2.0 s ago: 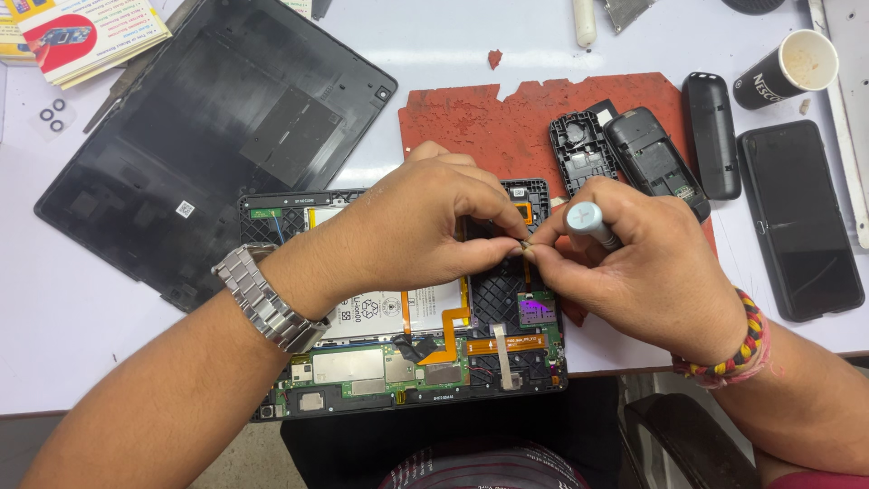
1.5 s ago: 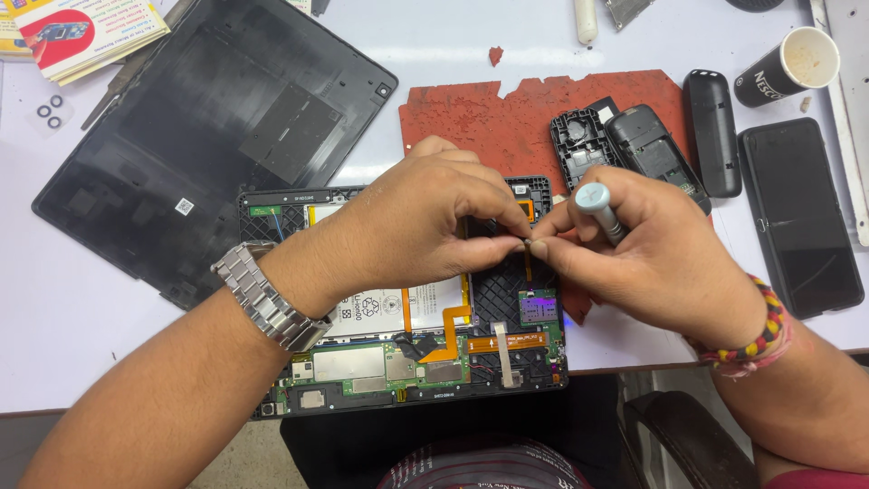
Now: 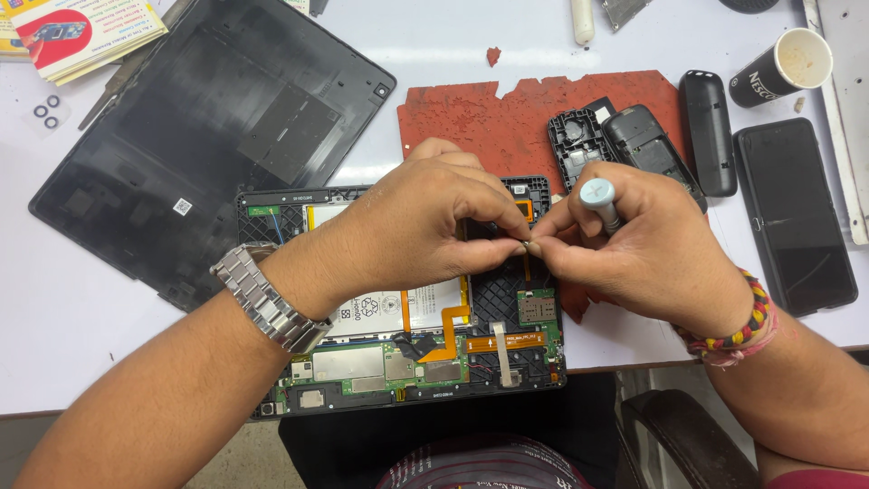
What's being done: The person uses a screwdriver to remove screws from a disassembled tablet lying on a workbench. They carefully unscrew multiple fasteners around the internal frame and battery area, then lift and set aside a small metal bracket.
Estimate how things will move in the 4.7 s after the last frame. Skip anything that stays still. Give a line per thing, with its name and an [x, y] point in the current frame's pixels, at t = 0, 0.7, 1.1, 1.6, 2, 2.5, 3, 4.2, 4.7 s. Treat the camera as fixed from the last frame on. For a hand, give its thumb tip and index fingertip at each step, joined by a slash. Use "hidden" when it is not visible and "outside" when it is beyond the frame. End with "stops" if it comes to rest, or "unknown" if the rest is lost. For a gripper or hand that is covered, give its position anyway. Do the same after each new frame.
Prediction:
silver precision screwdriver: [608, 213] [610, 211] [607, 215] [609, 202] [606, 194] [601, 196] [606, 195] [599, 193] [595, 188]
small wired connector: [527, 246] [525, 241] [524, 246] [525, 243] [528, 235] [532, 237] [533, 234] [535, 200] [536, 199]
left hand: [515, 256]/[516, 246] [508, 257]/[508, 243] [515, 259]/[510, 247] [511, 260]/[514, 246] [508, 250]/[516, 235] [515, 254]/[517, 240] [516, 249]/[521, 239] [505, 228]/[514, 213] [506, 228]/[514, 214]
right hand: [551, 247]/[596, 237] [545, 244]/[597, 235] [545, 249]/[593, 241] [548, 242]/[601, 226] [552, 231]/[598, 219] [551, 232]/[592, 221] [555, 233]/[595, 221] [559, 214]/[550, 199] [552, 206]/[554, 198]

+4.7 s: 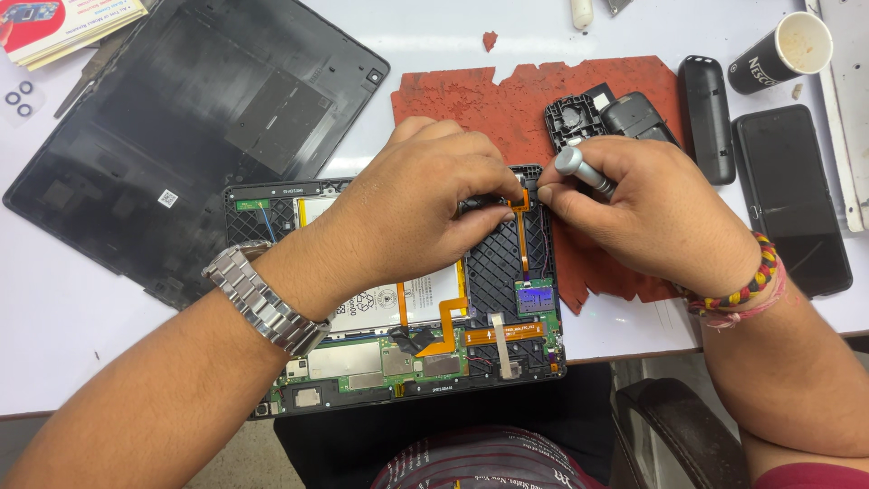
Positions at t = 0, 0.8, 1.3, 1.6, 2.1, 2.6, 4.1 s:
silver precision screwdriver: [592, 178] [610, 196] [613, 177] [572, 212] [586, 206] [590, 207] [616, 191]
small wired connector: [532, 189] [541, 224] [537, 190] [507, 217] [516, 223] [524, 229] hidden
left hand: [502, 219]/[510, 204] [523, 240]/[519, 218] [504, 206]/[513, 195] [483, 172]/[495, 165] [486, 229]/[508, 214] [507, 246]/[509, 232] [514, 227]/[496, 221]
right hand: [549, 196]/[551, 188] [569, 231]/[555, 225] [563, 206]/[558, 190] [526, 245]/[536, 212] [549, 241]/[554, 228] [555, 242]/[561, 232] [565, 222]/[563, 209]

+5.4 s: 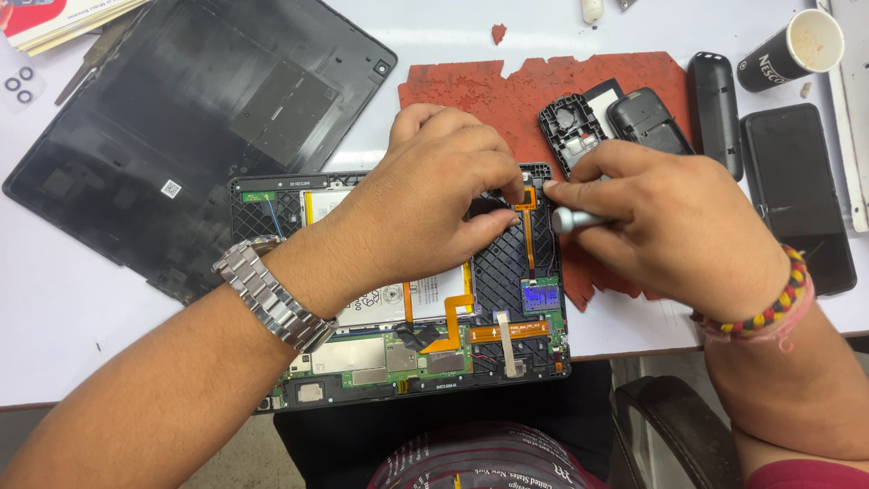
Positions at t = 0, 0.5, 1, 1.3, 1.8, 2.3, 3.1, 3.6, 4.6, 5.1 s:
silver precision screwdriver: [584, 220] [558, 253] [618, 185] [691, 156] [670, 222] [676, 221] stops
left hand: [513, 223]/[508, 208] [508, 223]/[504, 208] [505, 223]/[505, 207] [511, 238]/[536, 210] [523, 258]/[551, 213] [526, 256]/[548, 213] [525, 255]/[546, 213] [527, 256]/[548, 214] stops
right hand: [580, 231]/[554, 192] [572, 256]/[544, 192] [597, 193]/[572, 166] [754, 58]/[667, 126] [613, 222]/[626, 215] [606, 223]/[629, 220] [609, 220]/[634, 223] stops

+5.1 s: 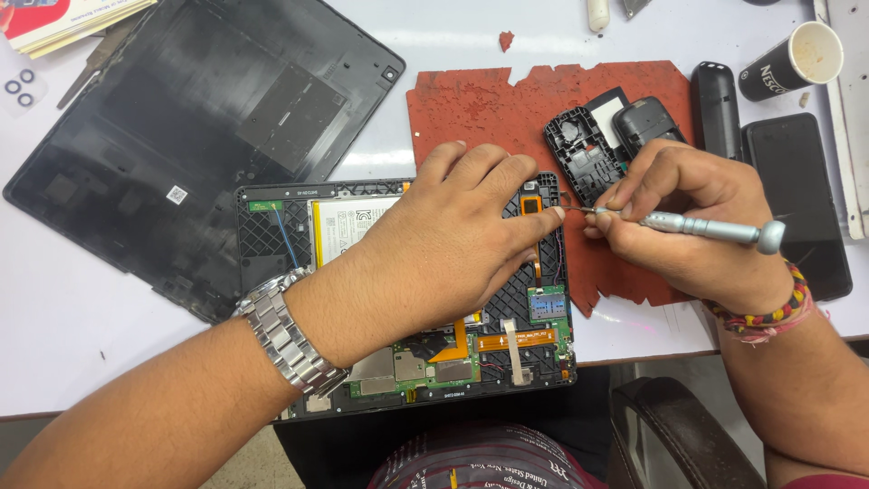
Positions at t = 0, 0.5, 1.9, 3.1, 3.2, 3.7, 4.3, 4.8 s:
left hand: [535, 258]/[550, 216] [535, 256]/[547, 217] [522, 258]/[547, 216] [524, 253]/[548, 212] [525, 255]/[544, 216] [518, 256]/[540, 190] [516, 254]/[542, 198] [515, 254]/[546, 201]
right hand: [613, 221]/[638, 225] [610, 222]/[635, 227] [593, 221]/[622, 222] stops

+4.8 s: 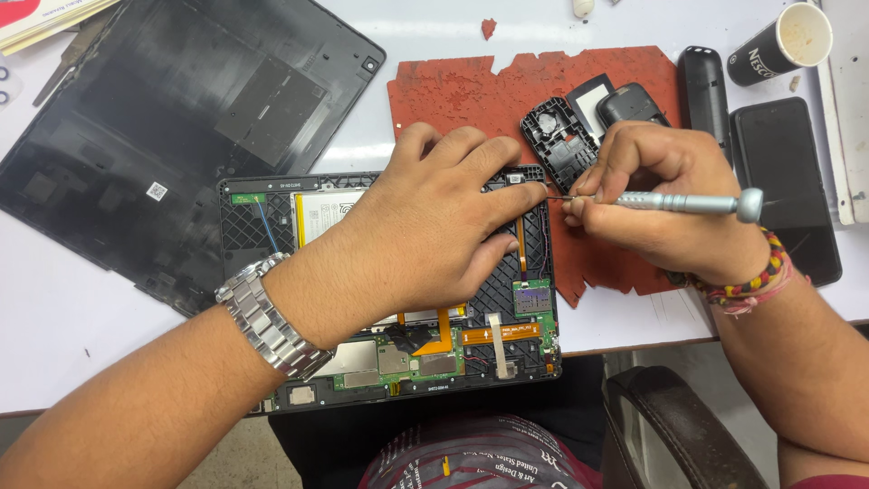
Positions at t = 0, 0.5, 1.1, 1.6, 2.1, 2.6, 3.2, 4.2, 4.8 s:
silver precision screwdriver: [661, 201] [664, 210] [659, 211] [668, 216] [645, 249] [608, 297] [633, 268] [626, 277] [632, 279]
left hand: [505, 246]/[535, 192] [508, 249]/[533, 193] [504, 248]/[532, 192] [494, 253]/[515, 184] [477, 198]/[500, 166] [418, 286]/[439, 222] [553, 355]/[546, 235] [565, 365]/[544, 268] [565, 365]/[545, 268]
right hand: [584, 206]/[617, 207] [586, 212]/[619, 215] [581, 211]/[616, 216] [592, 205]/[619, 208] [588, 188]/[567, 176] [565, 257]/[533, 238] [597, 232]/[590, 220] [571, 266]/[592, 257] [572, 266]/[594, 257]

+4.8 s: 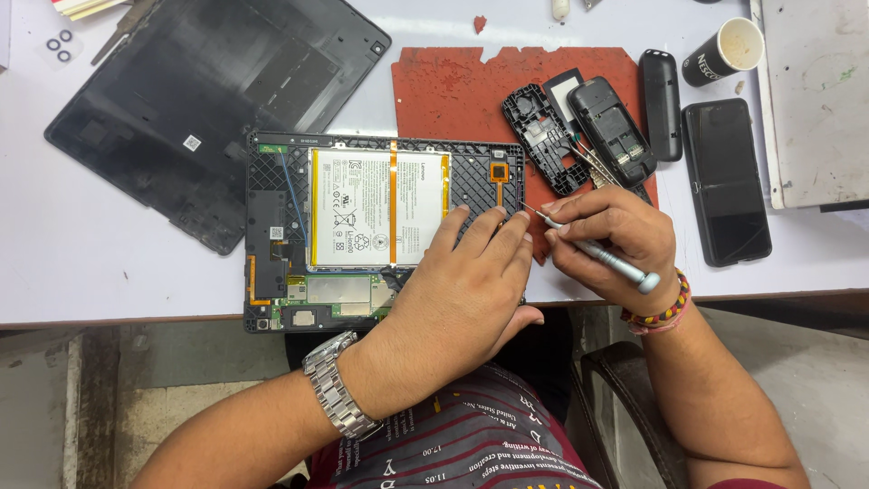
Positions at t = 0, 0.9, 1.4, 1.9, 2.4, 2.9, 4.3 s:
silver precision screwdriver: [597, 253] [585, 267] [584, 265] [585, 267] [576, 271] [580, 269] [619, 248]
left hand: [534, 325]/[522, 239] [537, 325]/[523, 242] [537, 325]/[527, 241] [536, 324]/[527, 240] [536, 326]/[524, 240] [536, 326]/[525, 237] [531, 329]/[535, 257]
right hand: [547, 242]/[566, 232] [546, 260]/[548, 250] [543, 252]/[547, 245] [534, 246]/[548, 242] [529, 249]/[549, 244] [528, 243]/[552, 242] [573, 214]/[592, 220]

